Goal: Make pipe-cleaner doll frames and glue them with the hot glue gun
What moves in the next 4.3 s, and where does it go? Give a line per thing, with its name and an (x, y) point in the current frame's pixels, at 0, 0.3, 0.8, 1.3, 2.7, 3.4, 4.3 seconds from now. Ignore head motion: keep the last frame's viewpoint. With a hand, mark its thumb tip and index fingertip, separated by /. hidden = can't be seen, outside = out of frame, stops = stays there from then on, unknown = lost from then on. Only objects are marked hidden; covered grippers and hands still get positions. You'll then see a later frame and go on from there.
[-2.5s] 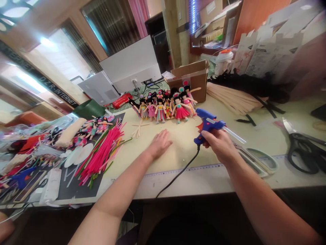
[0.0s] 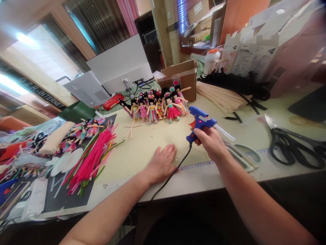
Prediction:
blue hot glue gun: (200, 121) (201, 121) (201, 121) (200, 121) (210, 128) (192, 130) (186, 139)
left hand: (178, 168)/(177, 150) (180, 157)/(177, 143) (176, 159)/(178, 150) (178, 154)/(177, 154) (176, 69)/(180, 59) (182, 130)/(181, 129) (170, 133)/(171, 137)
right hand: (194, 129)/(192, 131) (195, 129)/(192, 129) (194, 129)/(192, 130) (194, 130)/(192, 131) (204, 133)/(199, 139) (186, 139)/(183, 138) (183, 148)/(183, 149)

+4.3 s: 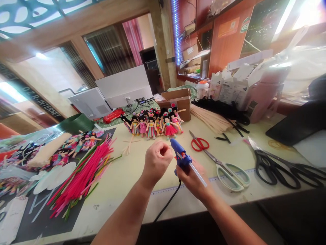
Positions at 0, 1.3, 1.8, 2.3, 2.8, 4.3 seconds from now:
blue hot glue gun: (182, 156) (173, 154) (175, 155) hidden hidden (169, 140)
left hand: (168, 150)/(169, 154) (158, 130)/(156, 137) (166, 113)/(163, 115) (174, 91)/(172, 93) (172, 94)/(171, 93) (130, 141)/(128, 143)

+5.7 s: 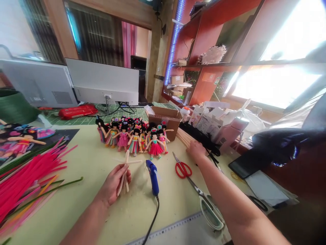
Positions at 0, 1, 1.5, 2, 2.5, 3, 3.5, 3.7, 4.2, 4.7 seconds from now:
beige pipe-cleaner doll frame: (126, 167) (126, 167) (127, 167) (128, 167) (128, 168) (127, 169) (125, 168) (125, 168) (114, 164) (91, 158)
single beige pipe cleaner: hidden hidden hidden hidden (197, 152) (196, 168) (197, 160) (198, 162) (191, 156) (118, 192)
left hand: (128, 167)/(127, 167) (129, 167)/(127, 167) (129, 166)/(128, 168) (130, 167)/(129, 168) (130, 168)/(128, 169) (130, 169)/(128, 169) (127, 168)/(126, 168) (127, 168)/(125, 169) (120, 162)/(120, 162) (93, 156)/(98, 158)
right hand: (189, 149)/(191, 145) (191, 141)/(189, 141) (186, 141)/(188, 143) unknown

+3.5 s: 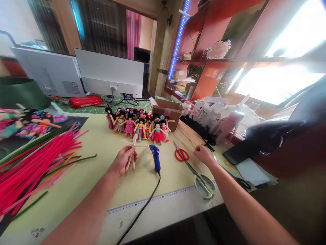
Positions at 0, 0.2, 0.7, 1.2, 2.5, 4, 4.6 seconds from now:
blue hot glue gun: (155, 157) (155, 157) (155, 157) (155, 157) (152, 137) (151, 143) (150, 144)
beige pipe-cleaner doll frame: (133, 148) (134, 148) (126, 143) (108, 136) (120, 143) (128, 144) (128, 145)
single beige pipe cleaner: (196, 148) (196, 149) (190, 138) (128, 167) (113, 171) stops
left hand: (136, 148)/(134, 149) (135, 148)/(134, 149) (130, 142)/(130, 143) (110, 134)/(113, 136) (121, 141)/(124, 144) (129, 145)/(132, 148) (129, 145)/(132, 149)
right hand: (196, 152)/(195, 153) (197, 151)/(196, 151) (191, 149)/(189, 151) (127, 175)/(126, 175) (148, 141)/(146, 140) (144, 143)/(146, 152) (144, 144)/(147, 152)

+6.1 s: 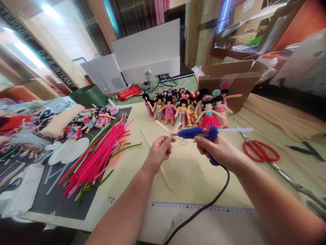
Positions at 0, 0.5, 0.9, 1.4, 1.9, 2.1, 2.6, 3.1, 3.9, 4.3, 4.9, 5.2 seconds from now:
blue hot glue gun: (203, 135) (204, 135) (205, 135) (205, 135) (211, 131) (211, 130) (197, 149) stops
beige pipe-cleaner doll frame: (171, 136) (170, 135) (170, 135) (170, 135) (167, 134) (156, 131) (134, 128) (127, 126) (139, 129) (156, 133) (180, 148) (184, 149)
single beige pipe cleaner: (157, 162) (157, 162) (157, 162) (157, 162) (157, 162) (157, 162) (157, 162) (161, 160) (198, 180) (240, 143) (242, 155) (254, 170)
left hand: (171, 137)/(175, 142) (171, 136)/(174, 142) (170, 136)/(173, 141) (170, 136)/(174, 141) (167, 135)/(170, 140) (159, 131)/(161, 135) (135, 125)/(140, 128) (126, 125)/(133, 126) (141, 127)/(145, 130) (157, 132)/(162, 134) (182, 150)/(185, 155) (184, 154)/(187, 159)
right hand: (193, 137)/(202, 149) (194, 137)/(203, 149) (194, 137)/(204, 150) (194, 136)/(205, 151) (202, 128)/(203, 144) (203, 131)/(204, 141) (209, 151)/(221, 156) (148, 145)/(150, 144) (185, 158)/(178, 146) (229, 149)/(222, 142) (209, 155)/(211, 159) (212, 159)/(211, 164)

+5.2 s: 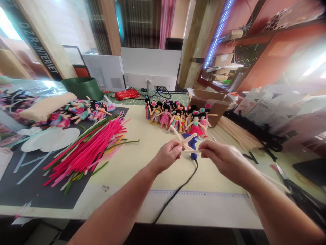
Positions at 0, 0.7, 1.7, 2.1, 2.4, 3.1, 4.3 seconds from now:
single beige pipe cleaner: (224, 157) (218, 157) (193, 148) stops
right hand: (202, 149)/(200, 153) (196, 148)/(201, 153) (190, 147)/(201, 152) stops

